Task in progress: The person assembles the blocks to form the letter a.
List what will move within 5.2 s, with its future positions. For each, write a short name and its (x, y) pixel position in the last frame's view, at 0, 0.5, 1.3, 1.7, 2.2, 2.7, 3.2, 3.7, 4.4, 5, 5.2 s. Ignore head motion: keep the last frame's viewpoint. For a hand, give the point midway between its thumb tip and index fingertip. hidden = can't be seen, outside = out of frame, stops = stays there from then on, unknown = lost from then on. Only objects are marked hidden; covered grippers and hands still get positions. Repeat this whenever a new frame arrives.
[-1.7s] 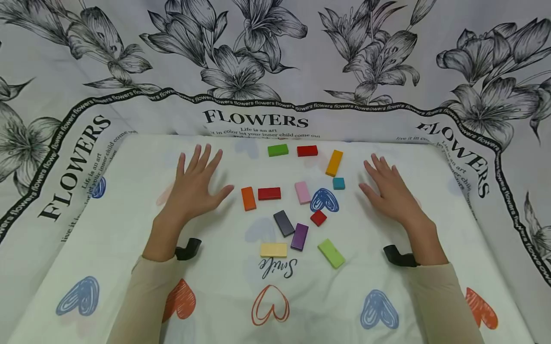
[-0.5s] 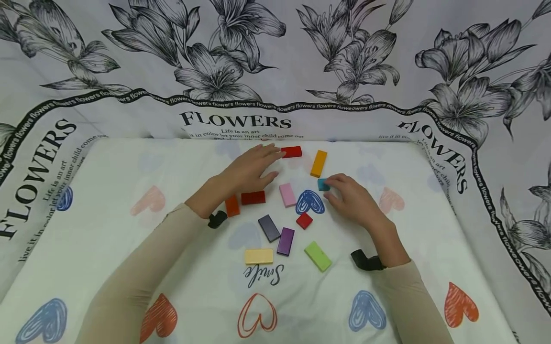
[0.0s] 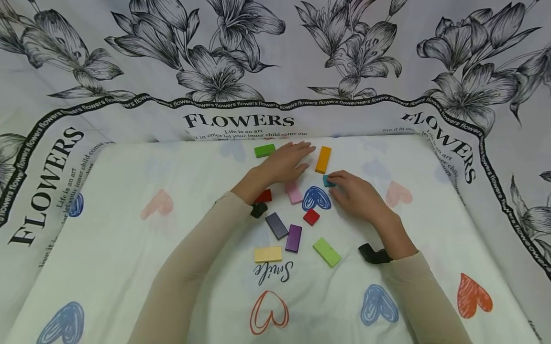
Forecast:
left hand: (307, 159) (320, 160) (321, 164) (319, 165) (318, 166) (317, 166) (318, 165) (319, 166) (304, 156) (289, 151) (287, 150)
right hand: (324, 187) (327, 189) (326, 190) (323, 190) (319, 184) (317, 184) (317, 184) (317, 185) (314, 176) stops

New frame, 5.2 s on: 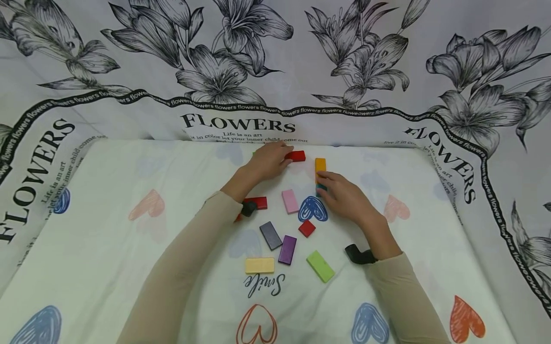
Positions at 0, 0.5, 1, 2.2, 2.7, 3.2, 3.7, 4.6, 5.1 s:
red rectangular block: (295, 156) (296, 156) (297, 157) (304, 159) stops
left hand: (287, 156) (289, 158) (289, 159) (295, 161) (298, 159) (298, 159) (299, 160) (284, 153) (259, 157)

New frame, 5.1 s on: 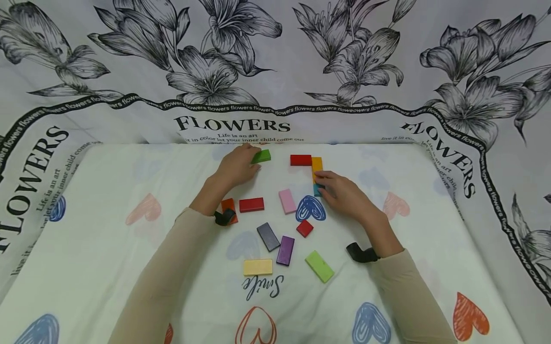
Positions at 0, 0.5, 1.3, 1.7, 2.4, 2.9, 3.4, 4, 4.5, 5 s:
green rectangular block: (262, 156) (265, 159) (273, 158) (279, 160) stops
left hand: (254, 158) (255, 160) (265, 160) (271, 162) (272, 163) (273, 162) (269, 164) (273, 178) (277, 185) (281, 190)

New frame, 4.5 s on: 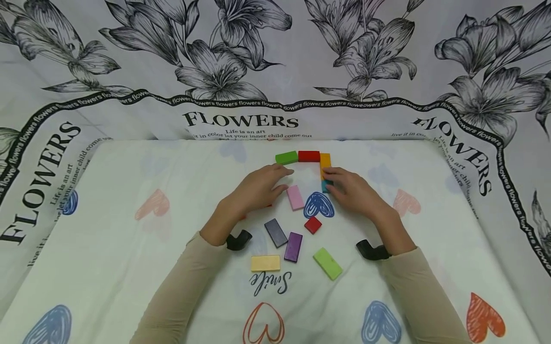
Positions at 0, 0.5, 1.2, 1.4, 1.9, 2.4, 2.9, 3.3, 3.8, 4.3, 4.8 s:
pink rectangular block: (295, 198) (295, 198) (295, 198) (297, 200) (296, 196) (296, 197) (310, 199) (326, 206) (329, 206) stops
left hand: (285, 181) (289, 187) (290, 195) (290, 195) (292, 197) (291, 200) (306, 202) (321, 209) stops

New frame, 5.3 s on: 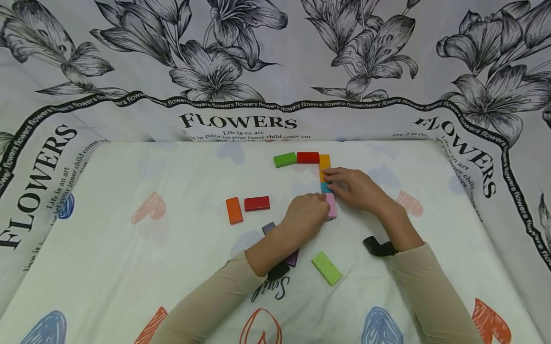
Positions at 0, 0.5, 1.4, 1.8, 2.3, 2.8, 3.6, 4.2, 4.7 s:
left hand: (321, 215) (321, 208) (316, 210) (287, 196) (257, 193) (248, 200) (245, 206) (246, 205) (252, 202)

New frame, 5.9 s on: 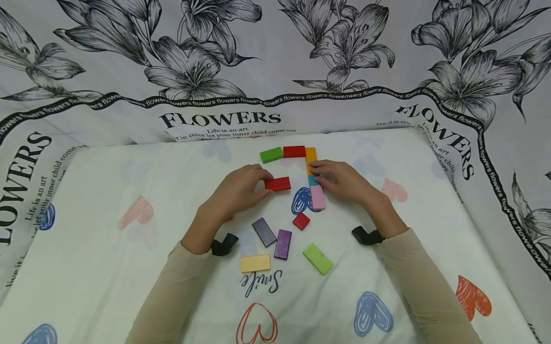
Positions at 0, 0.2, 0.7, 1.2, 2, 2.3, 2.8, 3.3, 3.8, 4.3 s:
red rectangular block: (277, 184) (282, 182) (290, 179) (292, 179) (295, 180) stops
left hand: (266, 187) (270, 185) (279, 183) (281, 183) (285, 184) (286, 186) (287, 185) (287, 185) (287, 182) (272, 181)

